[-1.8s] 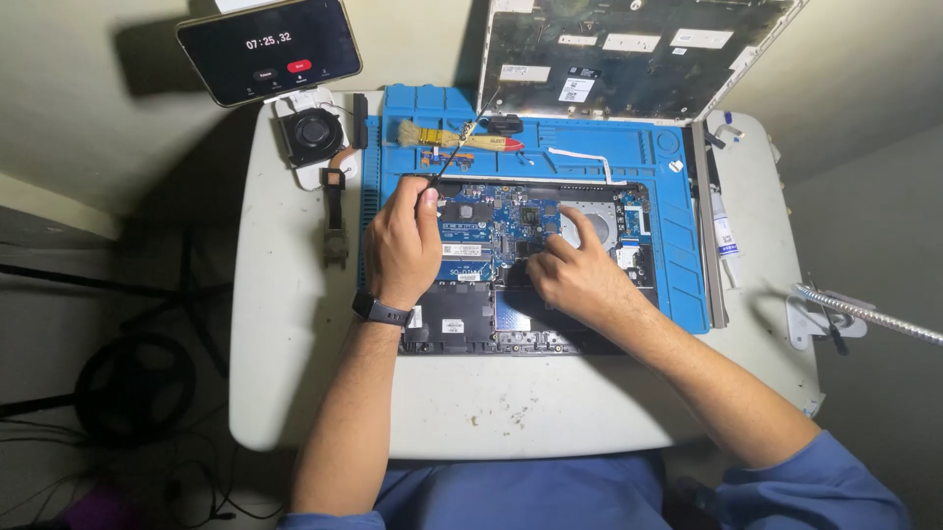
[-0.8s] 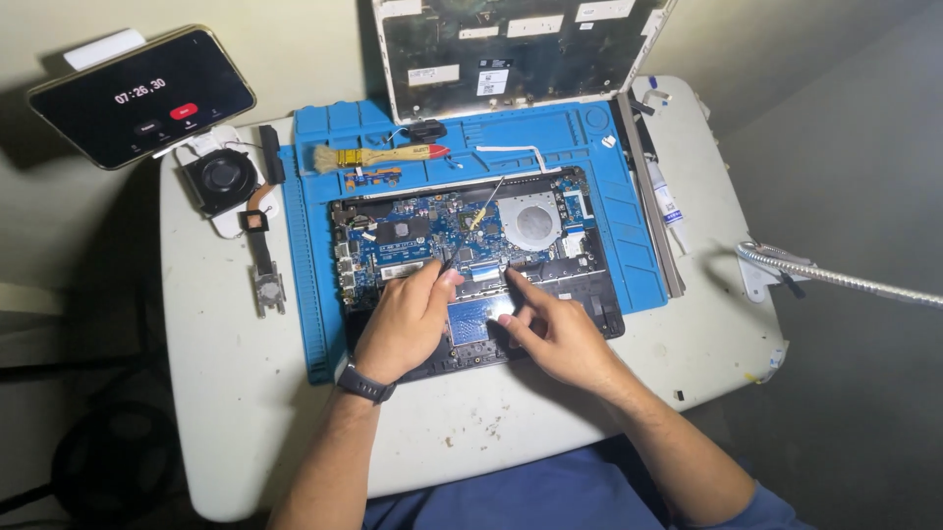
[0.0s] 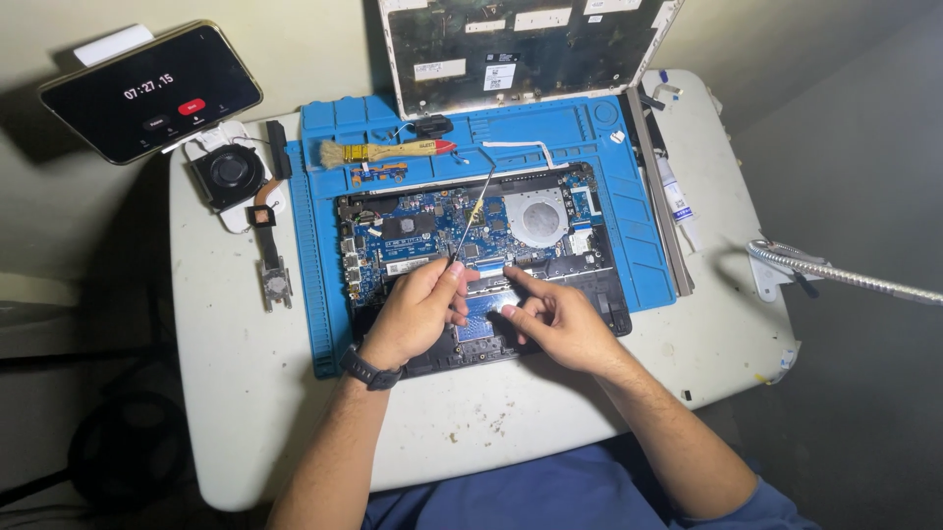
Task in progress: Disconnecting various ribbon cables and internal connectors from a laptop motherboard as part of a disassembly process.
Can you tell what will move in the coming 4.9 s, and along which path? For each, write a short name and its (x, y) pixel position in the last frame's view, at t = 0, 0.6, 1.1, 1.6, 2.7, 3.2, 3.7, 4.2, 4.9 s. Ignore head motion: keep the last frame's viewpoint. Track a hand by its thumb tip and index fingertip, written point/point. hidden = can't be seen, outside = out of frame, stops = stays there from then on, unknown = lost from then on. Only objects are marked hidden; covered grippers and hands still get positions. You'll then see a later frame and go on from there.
thin black screwdriver with yellowish wrap: (470, 224) (469, 224) (449, 206) (561, 221) hidden hidden hidden hidden hidden
left hand: (455, 263)/(465, 297) (452, 262)/(457, 297) (425, 242)/(428, 250) (532, 217)/(524, 203) (600, 179)/(588, 183) (611, 180)/(601, 187) (632, 198)/(620, 210) (621, 217)/(605, 219) (616, 200)/(608, 204)
right hand: (506, 312)/(508, 273) (505, 313)/(509, 272) (602, 226)/(597, 209) (608, 225)/(598, 226) (594, 234)/(592, 231) (596, 236)/(593, 232) (602, 240)/(604, 245) (601, 248)/(608, 252) (603, 248)/(607, 251)

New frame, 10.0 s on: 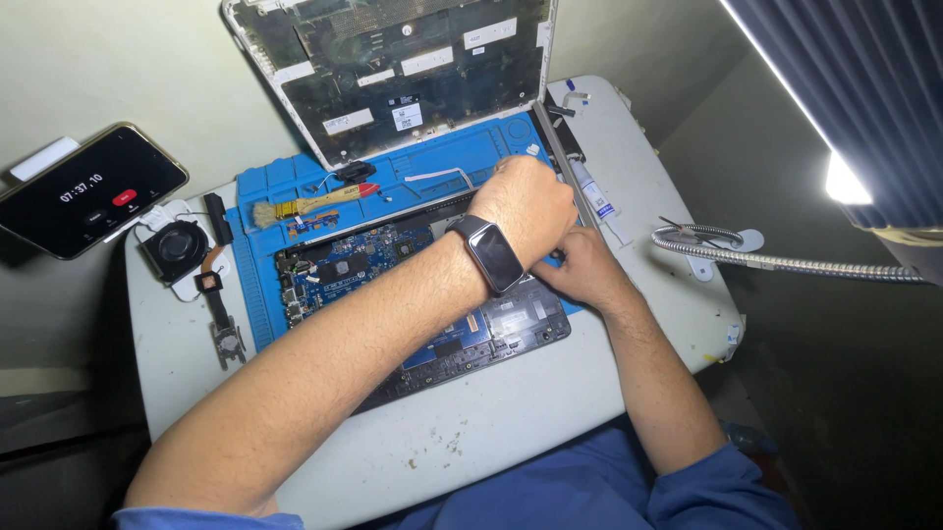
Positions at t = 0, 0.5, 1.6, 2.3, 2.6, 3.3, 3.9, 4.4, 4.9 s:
thin black screwdriver with yellowish wrap: hidden hidden (474, 248) (378, 264) (388, 262) (407, 270) (401, 276) (403, 286) (406, 285)
left hand: (531, 211)/(520, 224) (541, 217)/(526, 225) (448, 226)/(445, 228) (330, 286)/(339, 288) (338, 283)/(347, 293) (360, 287)/(362, 307) (369, 295)/(369, 294) (376, 298)/(379, 294) (379, 301)/(381, 296)
right hand: (531, 263)/(537, 257) (531, 260)/(541, 259) (528, 246)/(522, 238) (427, 254)/(425, 225) (438, 261)/(438, 232) (455, 245)/(452, 233) (450, 248)/(448, 244) (430, 274)/(424, 274) (433, 275)/(424, 276)

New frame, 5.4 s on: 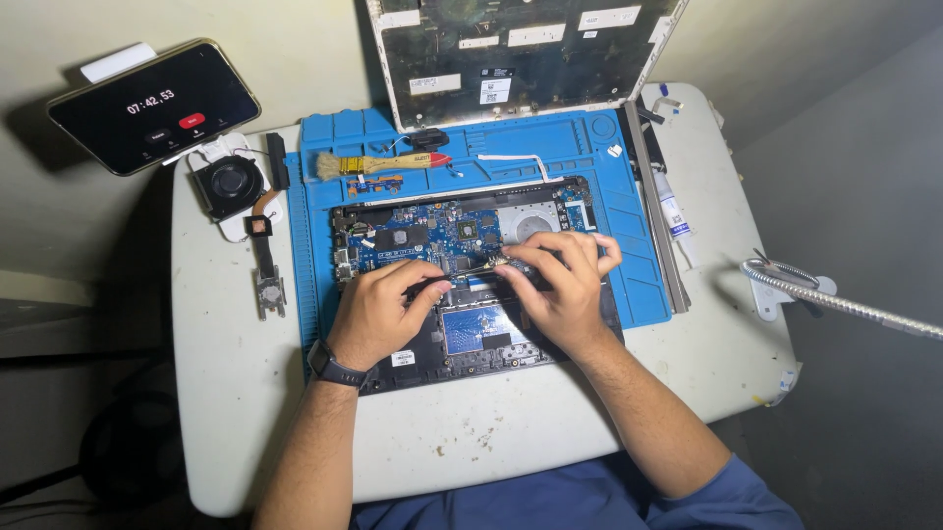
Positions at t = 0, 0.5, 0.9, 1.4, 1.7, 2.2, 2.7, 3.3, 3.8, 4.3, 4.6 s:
thin black screwdriver with yellowish wrap: (479, 268) (446, 233) (454, 240) (456, 240) (457, 241) (457, 242) (456, 240) (454, 240) (451, 237) (311, 184) (297, 178)
small wireless card with white label: (576, 258) (576, 258) (576, 258) (576, 258) (576, 258) (576, 258) (578, 261) (576, 261) (583, 257) (555, 237) (447, 209)
left hand: (441, 279)/(445, 274) (414, 257)/(414, 256) (424, 263)/(419, 259) (423, 265)/(419, 261) (425, 267)/(420, 264) (425, 269)/(419, 263) (420, 265)/(416, 262) (418, 265)/(414, 262) (414, 263)/(410, 260) (301, 231)/(318, 230) (288, 230)/(307, 229)
right hand: (501, 263)/(505, 251) (606, 238)/(608, 235) (590, 264)/(588, 259) (596, 262)/(590, 263) (599, 259)/(589, 264) (605, 257)/(596, 254) (579, 272)/(583, 248) (585, 265)/(584, 253) (592, 260)/(592, 249) (570, 241)/(564, 228) (459, 215)/(456, 201)

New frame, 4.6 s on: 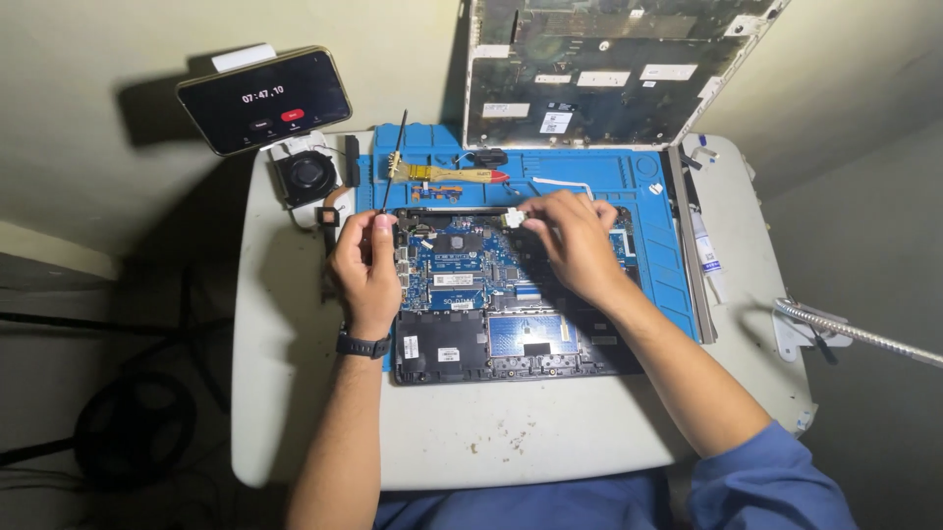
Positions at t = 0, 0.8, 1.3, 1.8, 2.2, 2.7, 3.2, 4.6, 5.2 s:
thin black screwdriver with yellowish wrap: (392, 174) (401, 175) (406, 175) (422, 187) (423, 187) (491, 220) stops
small wireless card with white label: (513, 218) (456, 194) (454, 192) (458, 194) stops
left hand: (377, 218)/(391, 220) (381, 218)/(393, 221) (384, 220)/(395, 222) (395, 223)/(405, 224) (399, 229)/(414, 232) (450, 242)/(457, 245) stops
right hand: (524, 225)/(522, 212) (471, 201)/(468, 190) (469, 196)/(466, 188) (463, 201)/(461, 186) (600, 220)/(597, 204) (633, 259)/(633, 257) (630, 263)/(627, 262) (615, 273)/(640, 258) (620, 278)/(630, 267)

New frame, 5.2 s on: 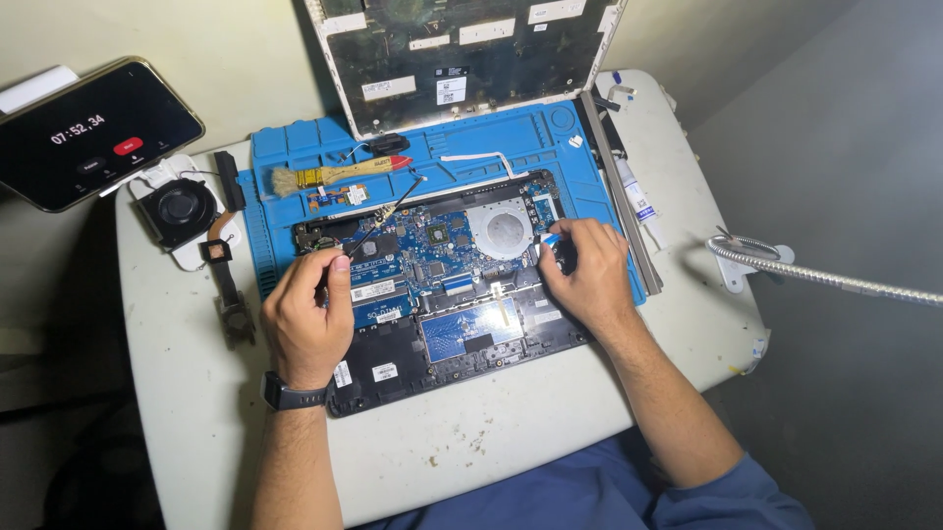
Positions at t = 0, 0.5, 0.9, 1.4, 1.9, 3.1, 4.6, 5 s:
thin black screwdriver with yellowish wrap: (380, 221) (381, 222) (381, 223) (378, 221) (378, 222) (388, 224) (530, 194) (536, 197)
left hand: (336, 258)/(344, 257) (339, 256)/(347, 257) (339, 258)/(346, 257) (336, 257)/(344, 258) (337, 255)/(345, 258) (346, 258)/(353, 260) (514, 169)/(517, 180) (525, 168)/(523, 171)
right hand: (546, 248)/(553, 235) (541, 245)/(551, 233) (557, 228)/(559, 223) (549, 236)/(548, 232) (595, 223)/(593, 221) (599, 240)/(599, 235) (572, 234)/(545, 220) (571, 237)/(544, 221)

